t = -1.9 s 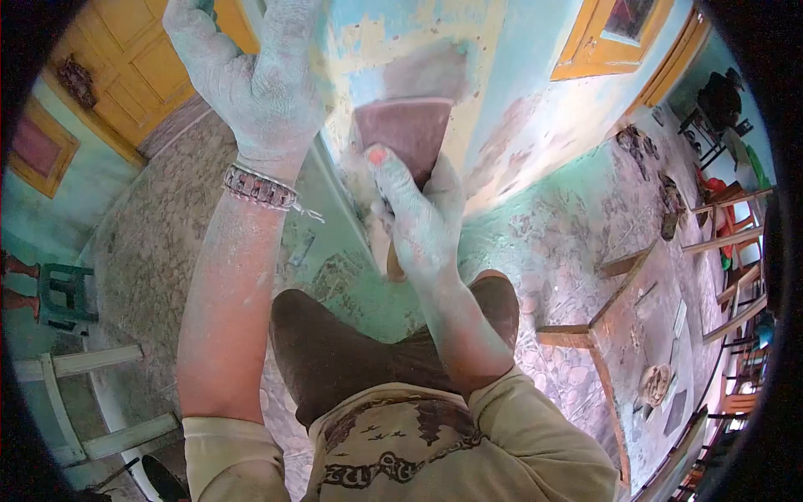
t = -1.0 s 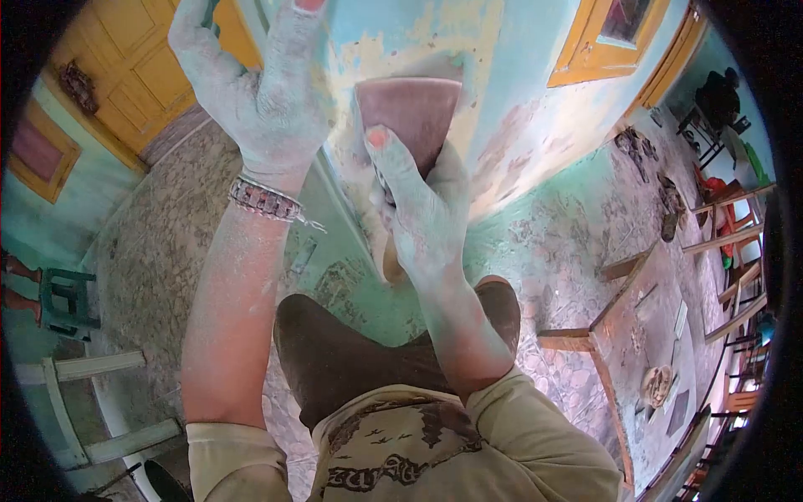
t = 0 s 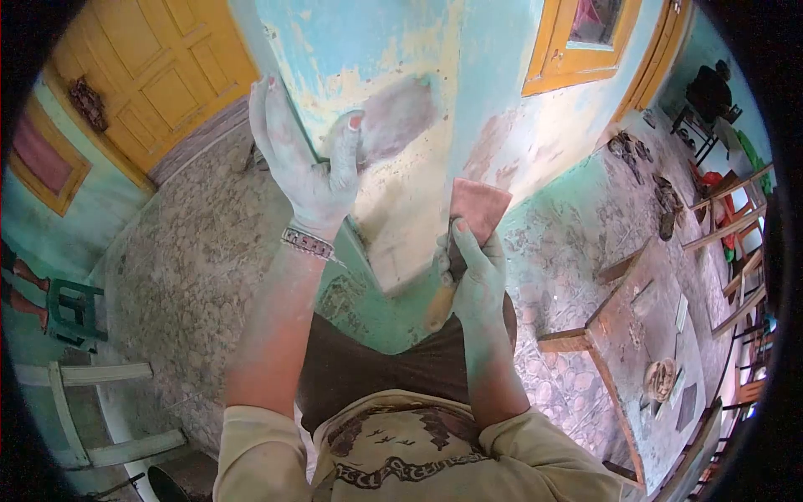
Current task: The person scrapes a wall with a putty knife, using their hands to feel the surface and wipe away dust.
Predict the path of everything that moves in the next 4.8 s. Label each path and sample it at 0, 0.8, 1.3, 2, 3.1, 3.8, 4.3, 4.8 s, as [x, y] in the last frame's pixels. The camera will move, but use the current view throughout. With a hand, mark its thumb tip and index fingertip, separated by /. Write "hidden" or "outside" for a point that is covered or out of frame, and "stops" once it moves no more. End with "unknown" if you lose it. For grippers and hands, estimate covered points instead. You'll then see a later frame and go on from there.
putty knife with wooden handle: [467, 238] [418, 221] [398, 144] [391, 151] [386, 149] [394, 134] [401, 137] [404, 137]
left hand: [364, 116]/[278, 75] [351, 111]/[268, 66] [347, 110]/[270, 71] [334, 106]/[265, 70] [336, 111]/[267, 71] [354, 112]/[270, 75] stops
right hand: [461, 221]/[455, 224] [431, 198]/[407, 201] [396, 112]/[385, 123] [377, 125]/[371, 140] [381, 116]/[372, 136] [391, 103]/[383, 125] stops

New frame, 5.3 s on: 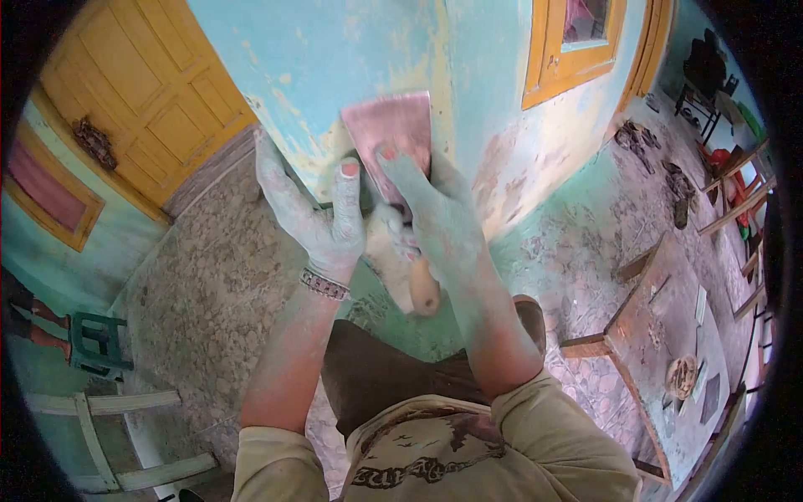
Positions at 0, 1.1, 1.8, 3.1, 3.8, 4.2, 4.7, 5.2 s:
putty knife with wooden handle: [400, 181] [395, 180] [392, 182] [390, 189] [382, 177] [384, 174] [381, 183] [377, 193]
right hand: [390, 140]/[383, 159] [385, 139]/[381, 159] [382, 152]/[380, 165] [379, 157]/[377, 174] [371, 148]/[369, 164] [371, 143]/[372, 161] [370, 158]/[372, 177] [360, 166]/[364, 171]

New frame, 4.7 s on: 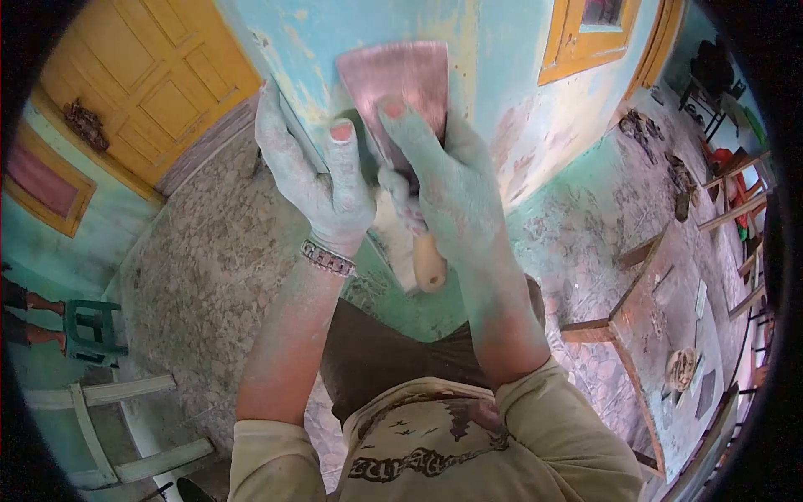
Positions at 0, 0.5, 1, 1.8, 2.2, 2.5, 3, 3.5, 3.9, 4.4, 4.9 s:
putty knife with wooden handle: [404, 141] [398, 152] [400, 168] [392, 143] [392, 152] [391, 156] [399, 136] [400, 147] [401, 130] [399, 124] [396, 124]
left hand: [346, 126]/[271, 86] [325, 123]/[271, 84] unknown
right hand: [395, 110]/[392, 135] [381, 120]/[382, 128] [384, 136]/[387, 161] [380, 108]/[379, 140] [379, 111]/[378, 138] [376, 117]/[376, 141] [393, 93]/[387, 112] [375, 188]/[439, 107] [371, 158]/[419, 91] [379, 152]/[409, 96] [366, 152]/[409, 92]

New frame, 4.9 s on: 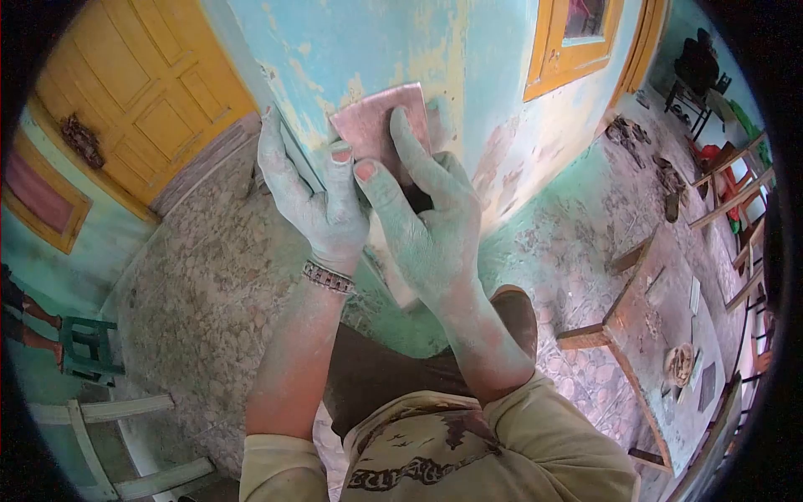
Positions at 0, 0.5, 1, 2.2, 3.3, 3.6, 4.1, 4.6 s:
putty knife with wooden handle: [391, 151] [395, 155] [391, 143] [498, 286] [496, 277] [515, 259] [517, 197] outside
left hand: [340, 146]/[272, 114] [342, 145]/[269, 112] [342, 147]/[273, 112] [389, 148]/[311, 95] [381, 140]/[349, 85] [381, 137]/[352, 83] [382, 139]/[350, 80] [373, 138]/[350, 88]
right hand: [365, 178]/[402, 120] [371, 173]/[405, 120] [370, 167]/[404, 115] [505, 301]/[498, 268] [488, 283]/[481, 263] [507, 265]/[499, 266] [500, 206]/[512, 181] [444, 13]/outside

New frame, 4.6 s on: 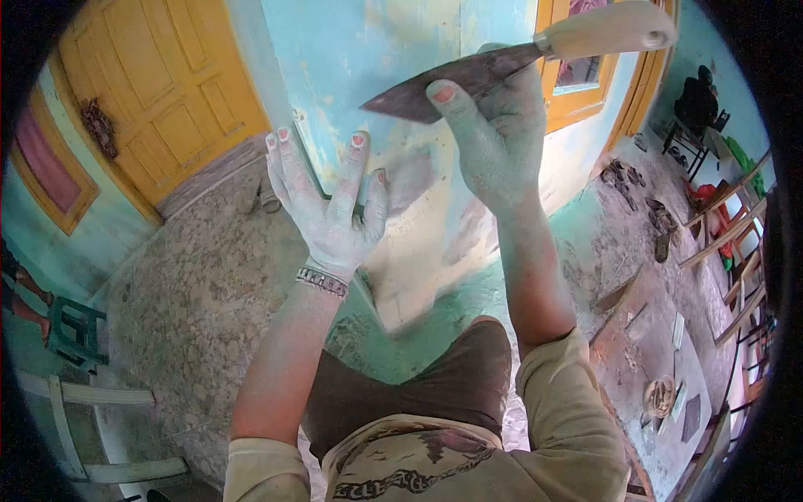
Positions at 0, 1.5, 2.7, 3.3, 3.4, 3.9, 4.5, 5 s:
putty knife with wooden handle: [492, 68] [478, 62] [463, 62] [475, 49] [453, 56] [460, 57] [451, 64] [454, 67]
right hand: [431, 86]/[463, 52] [414, 81]/[444, 50] [413, 85]/[439, 56] [399, 83]/[428, 47] [398, 83]/[428, 47] [406, 76]/[429, 51] [394, 96]/[417, 60] [398, 92]/[423, 59]

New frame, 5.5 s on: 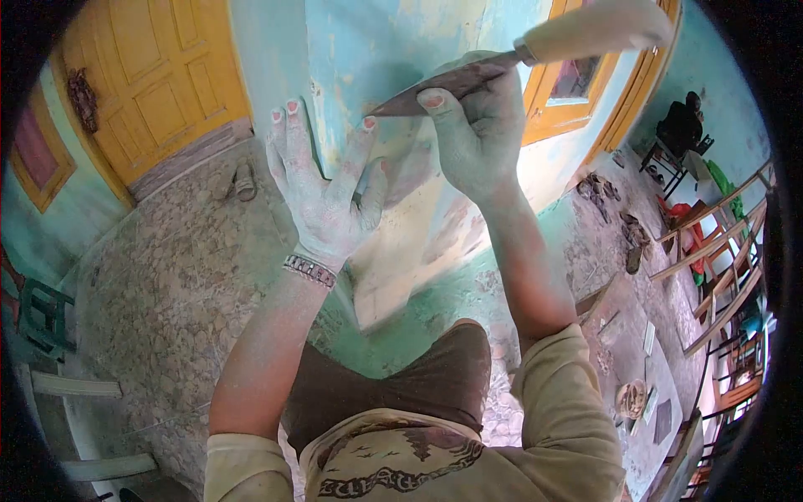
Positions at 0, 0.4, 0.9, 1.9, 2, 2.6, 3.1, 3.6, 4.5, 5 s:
putty knife with wooden handle: [487, 68] [496, 64] [497, 59] [480, 64] [469, 67] [511, 68] [498, 71] [506, 67] [464, 75] [471, 57]
right hand: [428, 89]/[451, 62] [418, 86]/[449, 57] [417, 79]/[451, 44] [406, 90]/[438, 58] [405, 99]/[432, 63] [421, 92]/[450, 62] [426, 88]/[458, 58] [416, 94]/[442, 66] [413, 95]/[437, 65] [412, 78]/[442, 47]

